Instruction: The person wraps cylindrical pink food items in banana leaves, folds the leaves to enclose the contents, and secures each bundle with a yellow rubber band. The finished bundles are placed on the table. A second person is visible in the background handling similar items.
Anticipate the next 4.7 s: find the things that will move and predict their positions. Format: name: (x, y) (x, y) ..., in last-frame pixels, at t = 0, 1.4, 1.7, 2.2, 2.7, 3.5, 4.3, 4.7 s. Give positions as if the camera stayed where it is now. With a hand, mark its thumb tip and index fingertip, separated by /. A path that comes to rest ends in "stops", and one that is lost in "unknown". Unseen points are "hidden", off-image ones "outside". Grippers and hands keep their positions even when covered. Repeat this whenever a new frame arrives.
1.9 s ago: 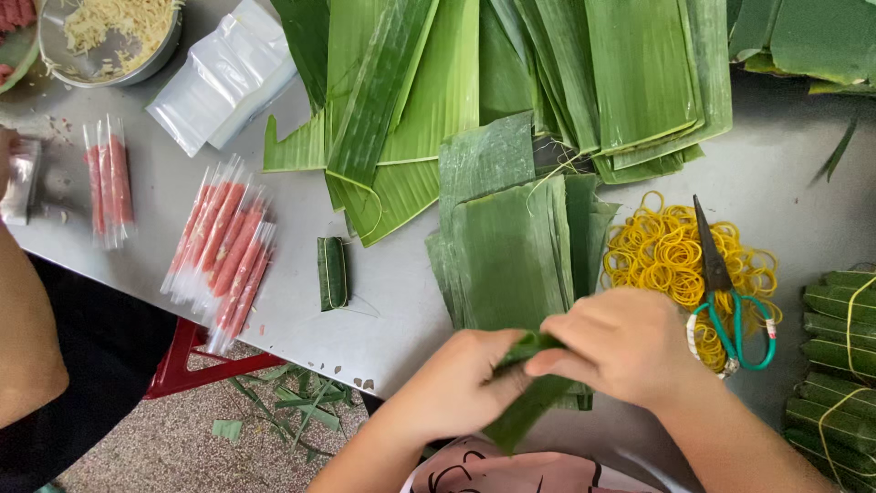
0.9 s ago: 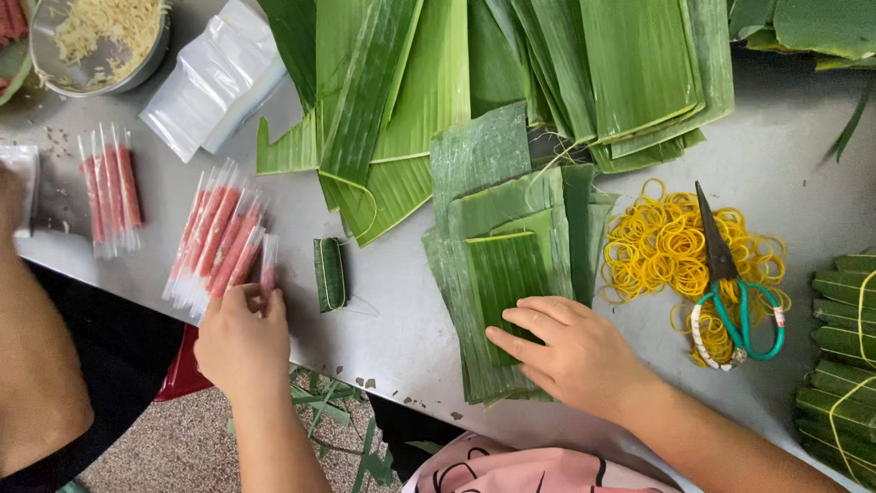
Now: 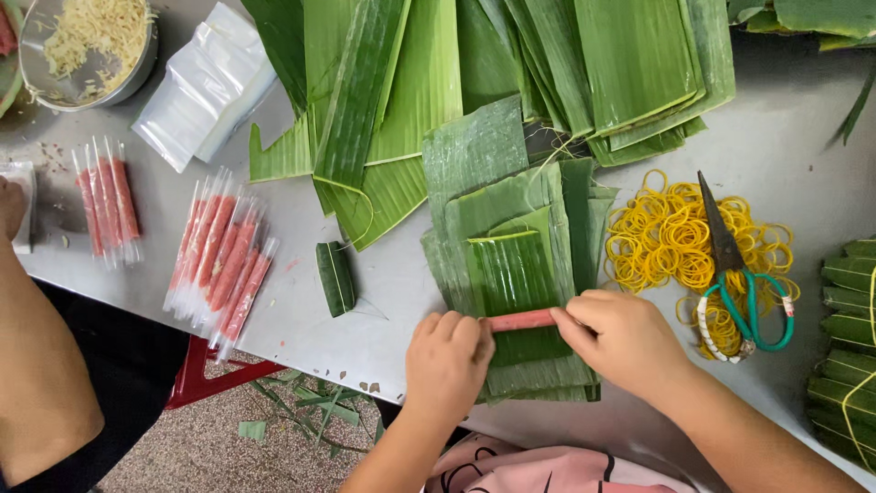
narrow banana leaf strip: (511, 288) (507, 254) (492, 247) (505, 326) hidden hidden hidden hidden
banana leaf wrapper: (504, 212) (504, 212) (504, 212) (513, 269) (504, 265) (499, 250) (487, 221) (518, 308)
left hand: (485, 326)/(472, 341) (494, 282)/(491, 271) (528, 374)/(524, 352) (516, 389)/(511, 372) (515, 343)/(510, 313) (497, 303)/(487, 279) (480, 246)/(470, 199) (510, 330)/(515, 277)
right hand: (558, 318)/(588, 330) (531, 282)/(519, 256) (528, 266)/(516, 229) (547, 381)/(530, 318) (536, 355)/(531, 322) (521, 305)/(511, 270) (501, 243)/(493, 199) (542, 315)/(532, 251)

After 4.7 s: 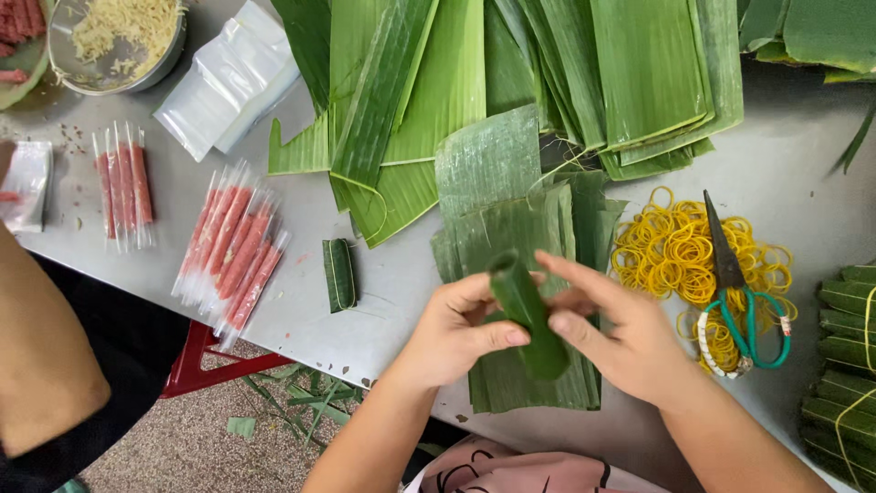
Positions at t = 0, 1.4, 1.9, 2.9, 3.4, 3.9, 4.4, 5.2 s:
banana leaf wrapper: (528, 315) (547, 393) (578, 415) (598, 392) (600, 410) (553, 388) (541, 348) (566, 392)
yellow rubber band: hidden hidden hidden hidden hidden (562, 350) (595, 307) (573, 337)
left hand: (522, 335)/(530, 283) (516, 381)/(562, 332) (538, 402)/(563, 327) (577, 435)/(546, 318) (569, 445)/(544, 322) (501, 418)/(545, 303) (510, 369)/(538, 286) (524, 423)/(541, 298)
right hand: (554, 322)/(547, 260) (539, 383)/(524, 361) (538, 420)/(527, 367) (621, 272)/(629, 256) (630, 255)/(633, 249) (579, 347)/(586, 337) (629, 300)/(627, 294) (589, 334)/(581, 327)

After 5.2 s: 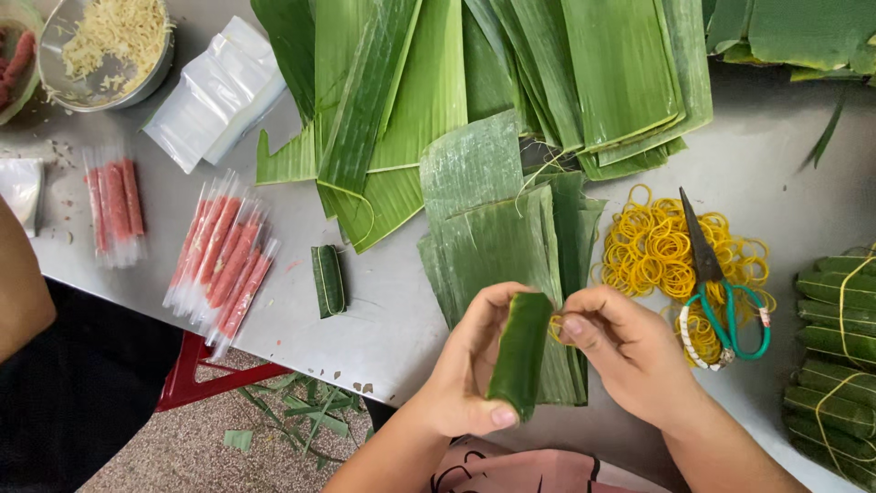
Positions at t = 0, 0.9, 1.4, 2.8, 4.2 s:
banana leaf wrapper: (520, 355) (413, 316) (508, 343) (505, 320) (493, 408)
yellow rubber band: (557, 329) (581, 302) (507, 341) (500, 319) (532, 388)
left hand: (508, 410)/(524, 292) (388, 353)/(455, 267) (514, 392)/(502, 281) (519, 380)/(504, 289) (467, 480)/(503, 349)
right hand: (573, 326)/(566, 320) (741, 235)/(739, 279) (542, 417)/(537, 410) (535, 396)/(532, 381) (532, 362)/(522, 385)

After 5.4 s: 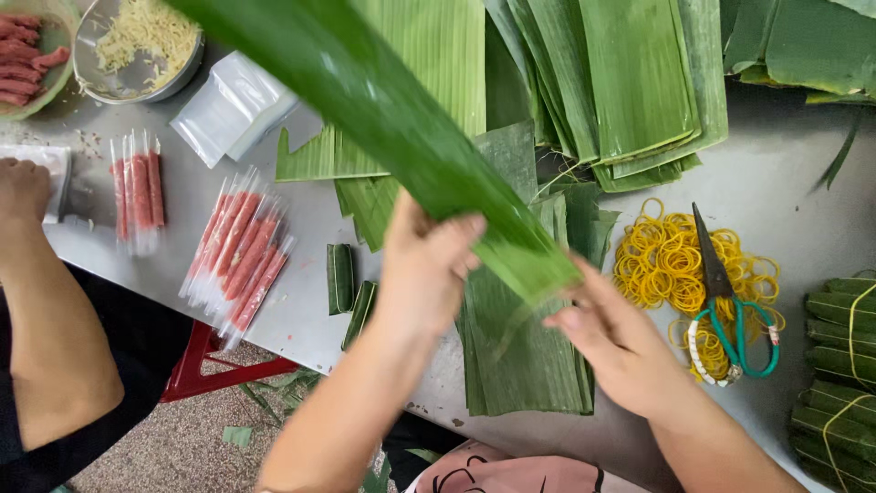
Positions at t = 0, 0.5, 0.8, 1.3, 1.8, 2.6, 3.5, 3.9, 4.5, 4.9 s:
long banana leaf strip: (397, 123) (395, 268) (213, 308) (501, 320) (520, 380) (523, 286) stops
pink meat stick in plastic: hidden hidden hidden hidden hidden (277, 266) (334, 290) (290, 344) (350, 369) (527, 335)
left hand: (465, 216)/(439, 164) (402, 247)/(423, 221) (220, 284)/(205, 244) (471, 370)/(486, 354) (528, 366)/(534, 354) (295, 289)/(288, 271) (323, 317)/(320, 287) (279, 368)/(273, 352) (376, 387)/(370, 359) (477, 332)/(488, 327)
right hand: (568, 316)/(555, 275) (596, 350)/(614, 388) (849, 260)/(817, 317) (556, 317)/(543, 262) (545, 364)/(549, 330) (534, 369)/(503, 340) (526, 379)/(505, 344) (523, 380)/(505, 343) (511, 386)/(502, 341) (572, 337)/(560, 352)

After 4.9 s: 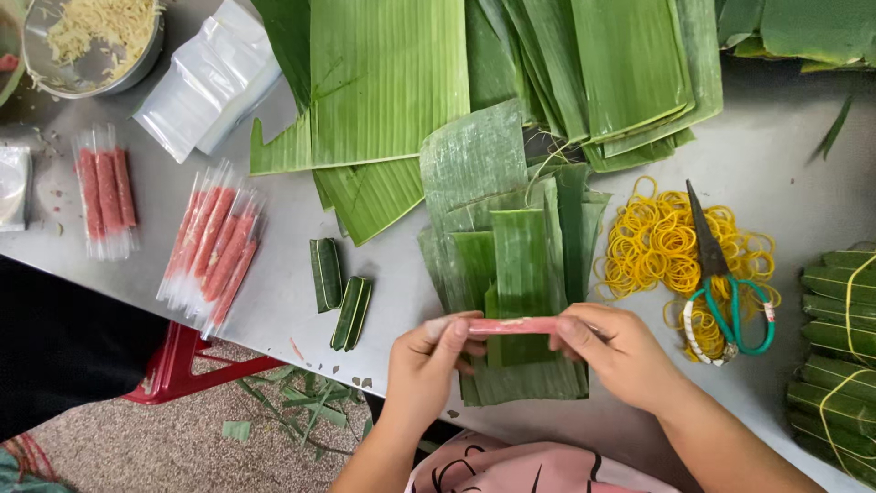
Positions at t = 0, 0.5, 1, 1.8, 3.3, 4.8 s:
long banana leaf strip: (520, 278) (511, 272) (505, 264) (501, 241) (509, 312) hidden
banana leaf wrapper: (520, 379) (520, 379) (520, 379) (520, 379) (503, 269) (479, 242)
left hand: (463, 326)/(474, 320) (499, 355)/(487, 315) (499, 324)/(498, 304) (497, 277)/(496, 256) (507, 342)/(500, 320) (493, 266)/(477, 209)
right hand: (558, 326)/(548, 341) (531, 353)/(529, 321) (529, 341)/(526, 312) (542, 288)/(516, 253) (526, 347)/(520, 315) (513, 260)/(500, 213)

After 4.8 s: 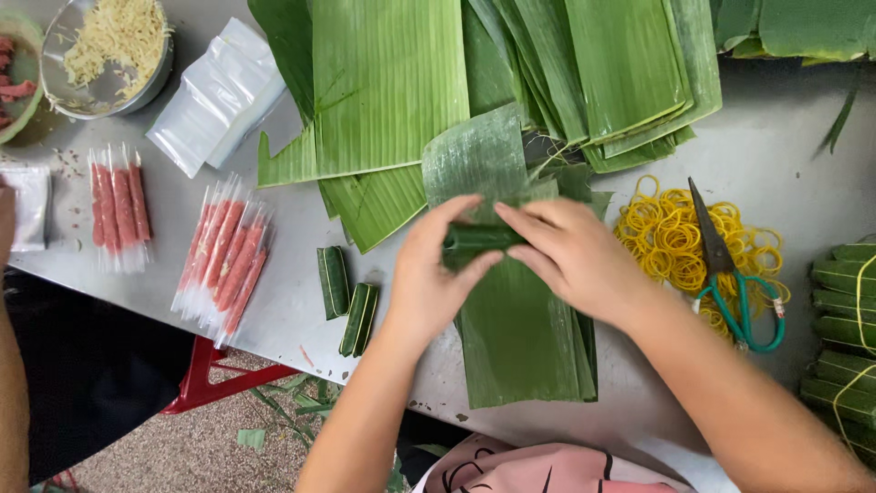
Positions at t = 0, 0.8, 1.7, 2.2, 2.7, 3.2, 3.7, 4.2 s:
banana leaf wrapper: (482, 240) (560, 356) (582, 379) (595, 387) (606, 368) (559, 357) (500, 369) (503, 332)
yellow rubber band: hidden hidden hidden hidden hidden hidden (557, 319) (493, 327)
left hand: (498, 263)/(480, 207) (535, 394)/(532, 279) (538, 377)/(592, 377) (566, 430)/(559, 319) (574, 411)/(571, 314) (554, 420)/(514, 296) (515, 435)/(527, 291) (516, 386)/(501, 277)
right hand: (517, 258)/(504, 210) (560, 395)/(564, 302) (554, 394)/(556, 348) (592, 336)/(574, 312) (596, 325)/(573, 317) (616, 249)/(618, 239) (579, 294)/(576, 312) (533, 388)/(528, 372)

